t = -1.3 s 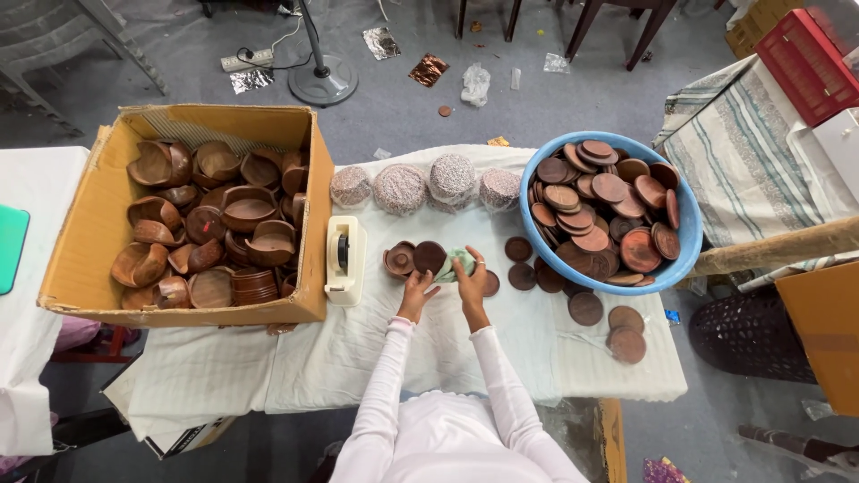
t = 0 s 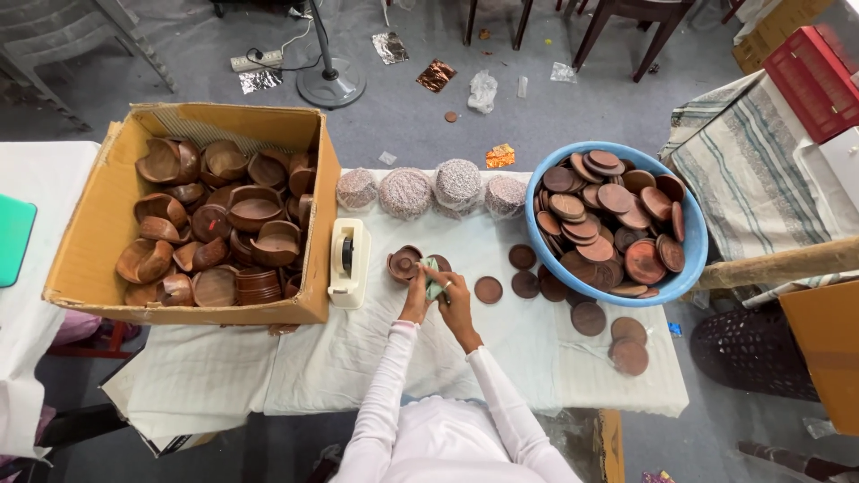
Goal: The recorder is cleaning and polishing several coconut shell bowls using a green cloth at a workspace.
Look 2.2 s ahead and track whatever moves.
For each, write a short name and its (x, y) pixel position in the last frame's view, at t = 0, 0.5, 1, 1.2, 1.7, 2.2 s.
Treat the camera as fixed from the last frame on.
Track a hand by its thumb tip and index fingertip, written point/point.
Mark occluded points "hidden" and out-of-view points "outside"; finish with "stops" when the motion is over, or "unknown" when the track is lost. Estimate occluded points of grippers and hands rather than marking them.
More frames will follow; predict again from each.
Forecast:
green cloth: (434, 278) (427, 269) (429, 266) (436, 264) (471, 299) (466, 303)
round dark brown coaster: (438, 266) (433, 259) (432, 263) (431, 268) (411, 276) (405, 269)
left hand: (419, 262)/(436, 263) (412, 263)/(423, 259) (418, 264)/(426, 259) (428, 266)/(434, 272) (412, 274)/(412, 273) (406, 286)/(392, 261)
right hand: (443, 290)/(430, 265) (432, 286)/(421, 258) (429, 278)/(427, 250) (436, 272)/(442, 248) (470, 292)/(469, 297) (466, 297)/(470, 302)

